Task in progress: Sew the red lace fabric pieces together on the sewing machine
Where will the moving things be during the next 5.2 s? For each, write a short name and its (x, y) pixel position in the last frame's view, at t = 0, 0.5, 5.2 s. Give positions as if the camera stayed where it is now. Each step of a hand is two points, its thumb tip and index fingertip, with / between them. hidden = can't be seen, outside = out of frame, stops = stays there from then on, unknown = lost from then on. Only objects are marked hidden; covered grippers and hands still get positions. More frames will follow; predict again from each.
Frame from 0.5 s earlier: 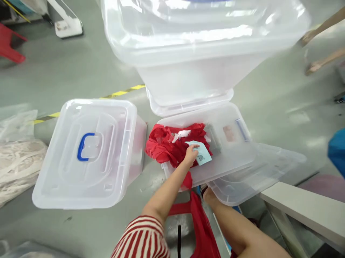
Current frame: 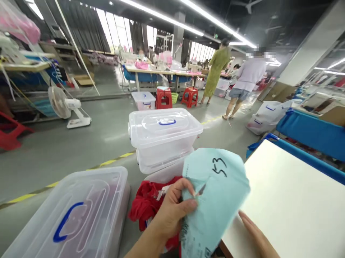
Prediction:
light blue paper ticket with QR codes: (213, 197) (284, 237) hidden
left hand: (197, 200)/(190, 195) (276, 216)/(270, 210) outside

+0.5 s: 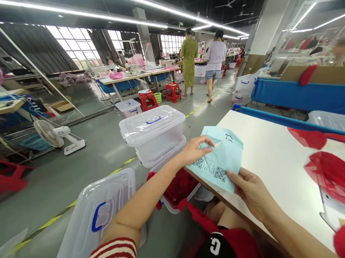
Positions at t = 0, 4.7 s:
left hand: (213, 149)/(212, 148) outside

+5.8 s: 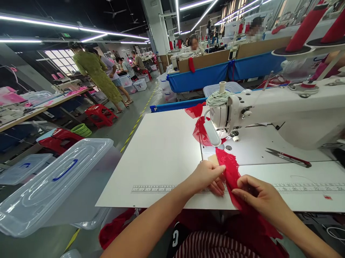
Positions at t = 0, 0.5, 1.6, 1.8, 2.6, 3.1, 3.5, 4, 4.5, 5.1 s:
red lace fabric piece: (231, 172) (229, 172) (238, 178) (237, 181) (237, 185) (239, 184) (235, 189) (228, 184) (231, 188) (232, 191)
left hand: (226, 167)/(225, 182) (227, 169)/(228, 180) (226, 177)/(224, 165) (217, 176)/(215, 171) (222, 165)/(224, 161) (219, 171)/(227, 174) (217, 171)/(223, 176) (205, 149)/(205, 150) (207, 157)/(215, 157) (207, 156)/(216, 152)
right hand: (233, 187)/(241, 195) (230, 182)/(230, 188) (243, 166)/(242, 167) (248, 170)/(243, 169) (227, 158)/(230, 151) (233, 156)/(239, 158) (225, 158)/(215, 155) (227, 160)/(214, 154) (230, 159)/(215, 150) (232, 158)/(217, 152)

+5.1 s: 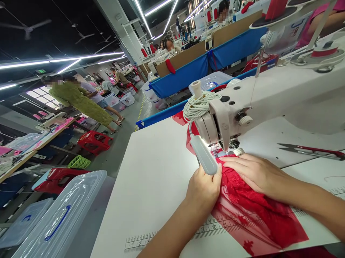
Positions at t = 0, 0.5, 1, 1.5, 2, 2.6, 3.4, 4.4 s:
red lace fabric piece: (252, 208) (252, 204) (251, 204) (249, 202) (254, 205) (256, 206) (253, 200) (250, 195)
left hand: (209, 174)/(219, 165) (208, 172)/(218, 164) (209, 171)/(218, 163) (209, 169)/(218, 162) (219, 178)/(221, 182) (241, 199)/(227, 170) (240, 197)/(225, 166) (242, 198)/(223, 175)
right hand: (242, 169)/(220, 166) (241, 166)/(221, 163) (241, 164)/(221, 161) (237, 163)/(220, 161) (241, 176)/(235, 185) (246, 174)/(236, 180) (245, 168)/(238, 177) (244, 171)/(228, 174)

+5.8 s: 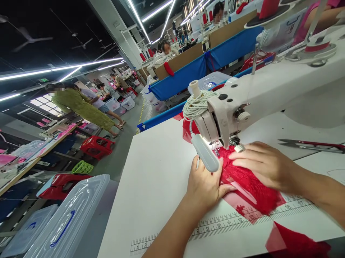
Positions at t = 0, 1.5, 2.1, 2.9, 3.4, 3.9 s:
red lace fabric piece: (248, 183) (246, 189) (246, 183) (245, 180) (245, 180) (246, 169)
left hand: (240, 186)/(222, 159) (248, 198)/(229, 167) (243, 195)/(228, 169) (245, 192)/(223, 164) (246, 197)/(226, 164) (244, 195)/(225, 166)
right hand: (249, 163)/(229, 166) (245, 176)/(238, 185) (235, 156)/(241, 156) (239, 156)/(243, 152) unknown

